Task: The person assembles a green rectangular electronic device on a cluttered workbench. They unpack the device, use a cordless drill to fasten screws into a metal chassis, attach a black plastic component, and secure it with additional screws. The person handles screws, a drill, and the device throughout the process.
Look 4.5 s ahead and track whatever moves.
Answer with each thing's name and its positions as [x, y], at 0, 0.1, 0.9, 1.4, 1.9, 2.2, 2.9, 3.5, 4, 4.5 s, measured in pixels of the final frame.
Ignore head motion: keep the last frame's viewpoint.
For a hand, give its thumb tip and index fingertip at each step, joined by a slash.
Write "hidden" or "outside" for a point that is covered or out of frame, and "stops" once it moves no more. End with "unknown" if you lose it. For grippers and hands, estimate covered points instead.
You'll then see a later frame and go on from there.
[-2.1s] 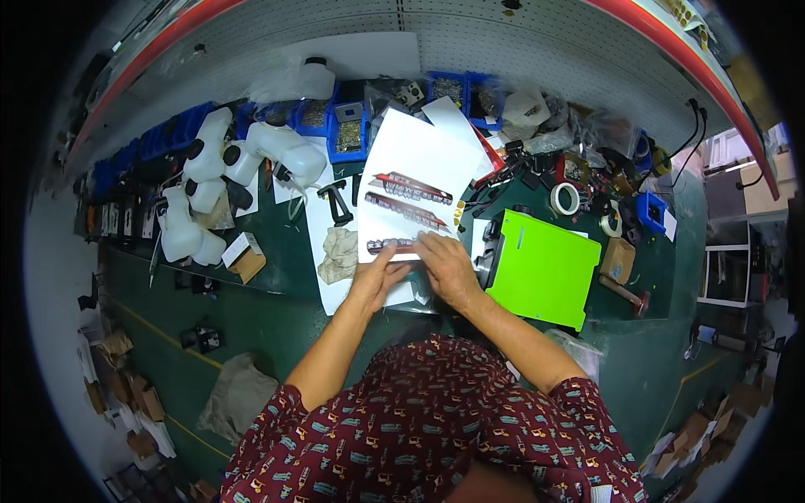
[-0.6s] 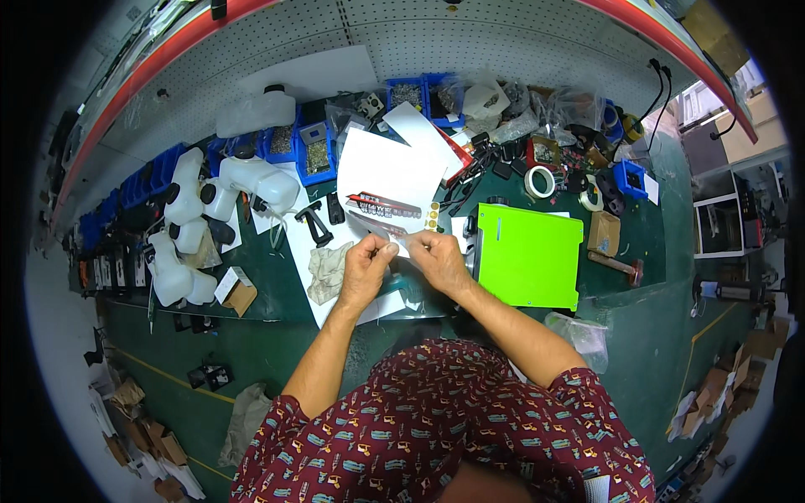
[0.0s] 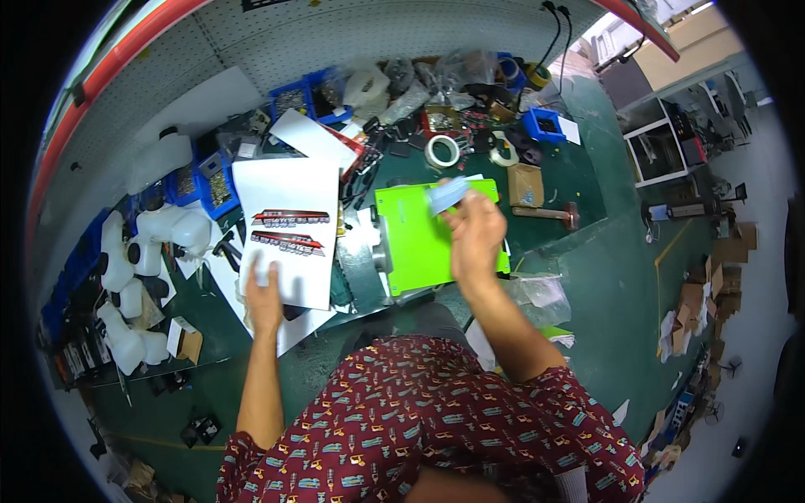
red and black label sticker: [448, 195] [410, 232] [442, 257] [438, 247] [439, 251] [437, 252] [436, 200] hidden hidden hidden
green device with metal chassis: [434, 236] [434, 236] [434, 236] [434, 236] [434, 236] [439, 234] [445, 216] [459, 216] [462, 213] [448, 223]
left hand: [267, 265]/[263, 255] [335, 244]/[376, 245] [402, 269]/[404, 269] [396, 260]/[381, 247] [400, 265]/[380, 242] [381, 279]/[356, 261] [373, 248]/[360, 255] [378, 198]/[369, 206] [375, 198]/[376, 205] [370, 219]/[371, 207]
right hand: [463, 198]/[449, 193] [402, 265]/[391, 254] [485, 242]/[485, 240] [479, 234]/[487, 226] [481, 238]/[489, 229] [496, 246]/[504, 237] [502, 233]/[512, 231] [507, 168]/[508, 163] [518, 169]/[504, 169] [502, 188]/[487, 181]

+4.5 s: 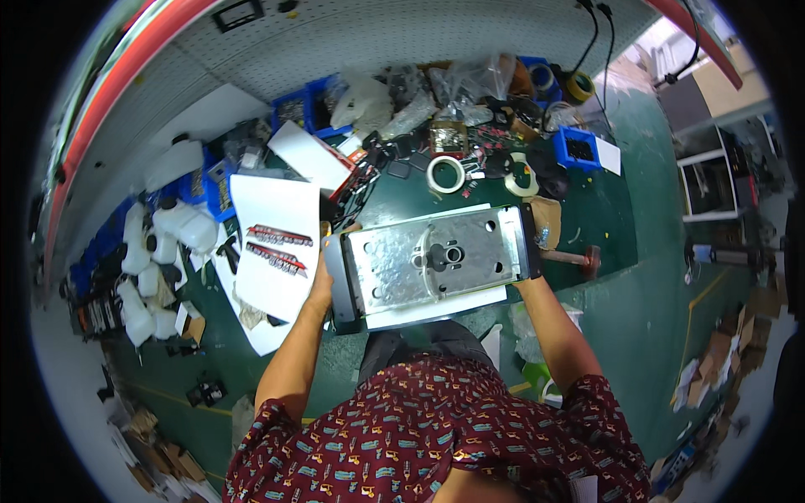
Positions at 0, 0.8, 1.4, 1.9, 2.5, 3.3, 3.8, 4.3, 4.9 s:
green device with metal chassis: [431, 262] [429, 271] [431, 275] [436, 274] [440, 263] [454, 261] [442, 266] [438, 258] [450, 257]
left hand: [349, 248]/[355, 234] [354, 255]/[360, 243] [322, 246]/[355, 247] [325, 253]/[355, 256] [359, 258]/[356, 242] [336, 266]/[356, 256] [356, 249]/[364, 235] [349, 255]/[348, 240] [351, 258]/[365, 246]
right hand: [509, 223]/[494, 212] [515, 233]/[500, 224] [523, 237]/[507, 230] [534, 230]/[518, 222] [551, 192]/[531, 179] [579, 217]/[543, 209] [547, 220]/[534, 210] [523, 227]/[504, 219] [537, 226]/[518, 214]

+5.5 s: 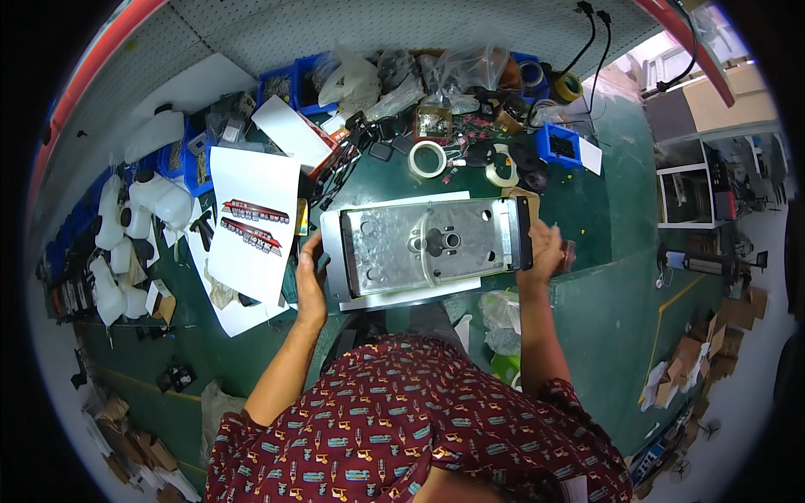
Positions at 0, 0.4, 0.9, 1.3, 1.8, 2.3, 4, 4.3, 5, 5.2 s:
white sticker backing sheet: [252, 223] [252, 223] [252, 223] [252, 223] [252, 223] [252, 223] [235, 218] [231, 225] [237, 213] [237, 213]
teal cordless drill: [291, 279] [291, 279] [291, 279] [291, 279] [291, 279] [291, 279] [291, 279] [291, 279] [255, 327] [299, 337]
left hand: [306, 251]/[320, 231] [356, 246]/[338, 195] [394, 273]/[383, 218] [419, 295]/[412, 237] [417, 293]/[416, 244] [305, 306]/[302, 309] [251, 313]/[245, 283] [266, 297]/[266, 266] [280, 334]/[276, 332] [325, 349]/[312, 327]
right hand: [545, 229]/[530, 220] [429, 287]/[428, 224] [415, 280]/[417, 231] [408, 294]/[419, 238] [410, 294]/[418, 237] [459, 265]/[443, 243] [552, 153]/[553, 146] [571, 143]/[574, 142] [504, 183]/[491, 175] [458, 231]/[447, 227]

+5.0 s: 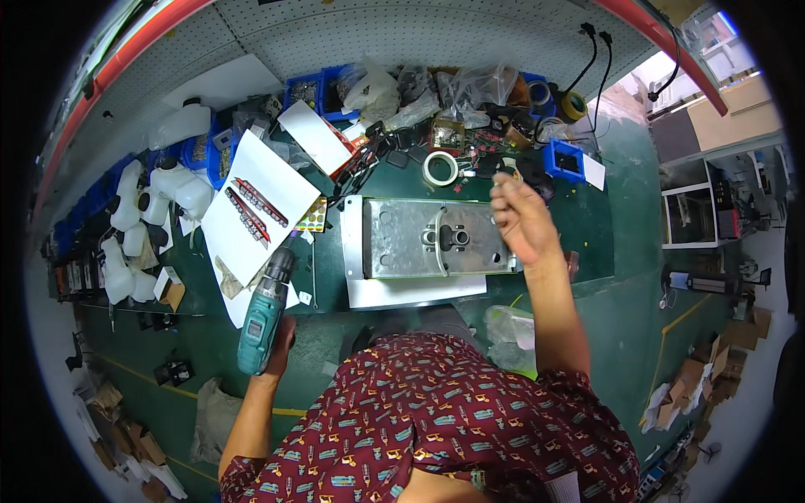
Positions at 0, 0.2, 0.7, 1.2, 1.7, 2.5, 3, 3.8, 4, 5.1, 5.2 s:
teal cordless drill: [265, 312] [310, 319] [375, 319] [390, 327] [371, 267] [431, 207] [432, 202] [429, 199] [429, 204] [372, 308] [373, 319]
left hand: [289, 322]/[285, 320] [333, 334]/[323, 311] [399, 336]/[386, 312] [401, 339]/[392, 321] [389, 293]/[377, 277] [411, 245]/[386, 229] [416, 241]/[385, 228] [414, 243]/[389, 225] [414, 244]/[392, 228] [398, 333]/[382, 319] [400, 343]/[385, 327]
right hand: [508, 186]/[497, 179] [466, 227]/[455, 224] [461, 241]/[443, 236] [453, 247]/[442, 248] [436, 224]/[414, 229] [431, 229]/[428, 228] [427, 227]/[427, 225] [428, 228]/[424, 225] [427, 228]/[424, 225] [467, 257]/[452, 254] [452, 263]/[438, 260]

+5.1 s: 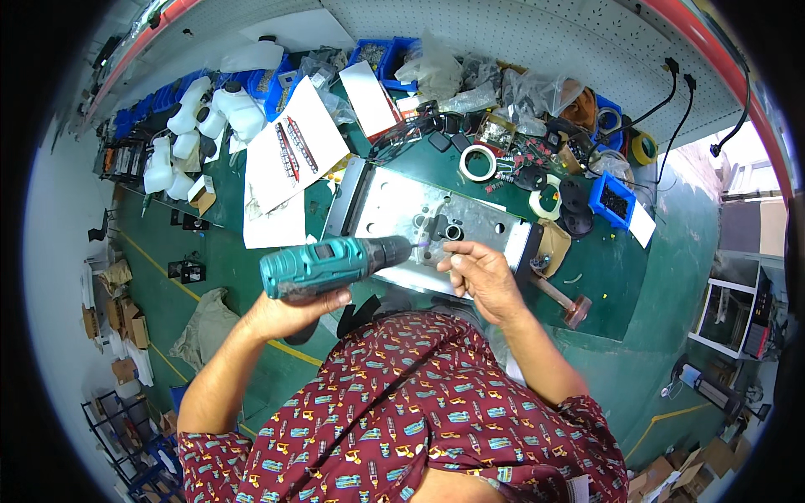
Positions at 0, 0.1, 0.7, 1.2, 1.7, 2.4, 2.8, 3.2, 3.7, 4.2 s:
teal cordless drill: [330, 265] [333, 277] [332, 273] [329, 269] [331, 280] [332, 275] [342, 265] [349, 269] [360, 269] [339, 250]
left hand: [348, 298]/[343, 280] [351, 309]/[348, 289] [349, 298]/[346, 281] [344, 294]/[345, 281] [347, 305]/[344, 287] [348, 299]/[344, 276] [346, 290]/[340, 267] [343, 288]/[338, 266] [342, 290]/[344, 261] [348, 278]/[341, 259]
right hand: [456, 256]/[445, 248] [441, 257]/[432, 249] [432, 244]/[421, 244] [433, 241]/[419, 243] [425, 238]/[412, 244] [401, 249]/[399, 249] [399, 249]/[401, 253] [400, 247]/[400, 251] [402, 253]/[398, 251] [474, 242]/[462, 245]

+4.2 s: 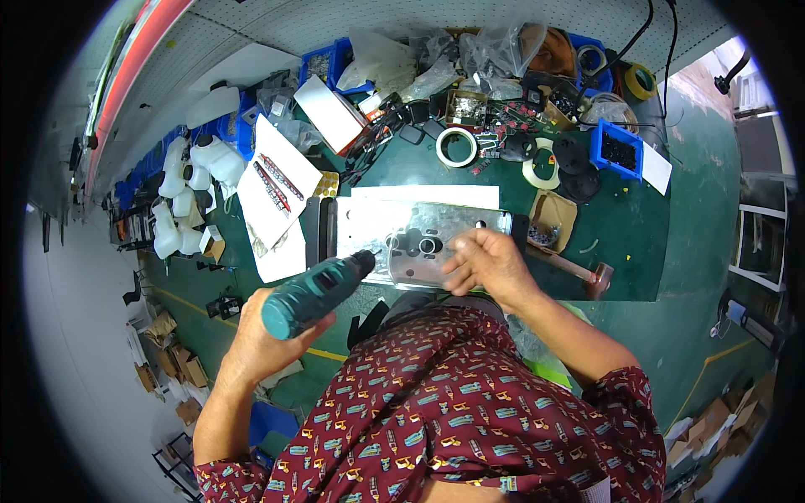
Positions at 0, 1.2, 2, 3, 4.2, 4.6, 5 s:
teal cordless drill: [314, 296] [347, 282] [363, 248] [349, 266] [360, 274] [363, 274] [365, 262]
left hand: [328, 320]/[319, 302] [368, 315]/[365, 296] [368, 283]/[368, 261] [346, 297]/[350, 272] [363, 312]/[363, 279] [361, 309]/[362, 276] [368, 305]/[359, 290]
right hand: [456, 246]/[447, 250] [456, 243]/[437, 233] [440, 226]/[424, 218] [327, 295]/[358, 220] [345, 298]/[377, 235] [350, 300]/[382, 235] [533, 222]/[541, 192]

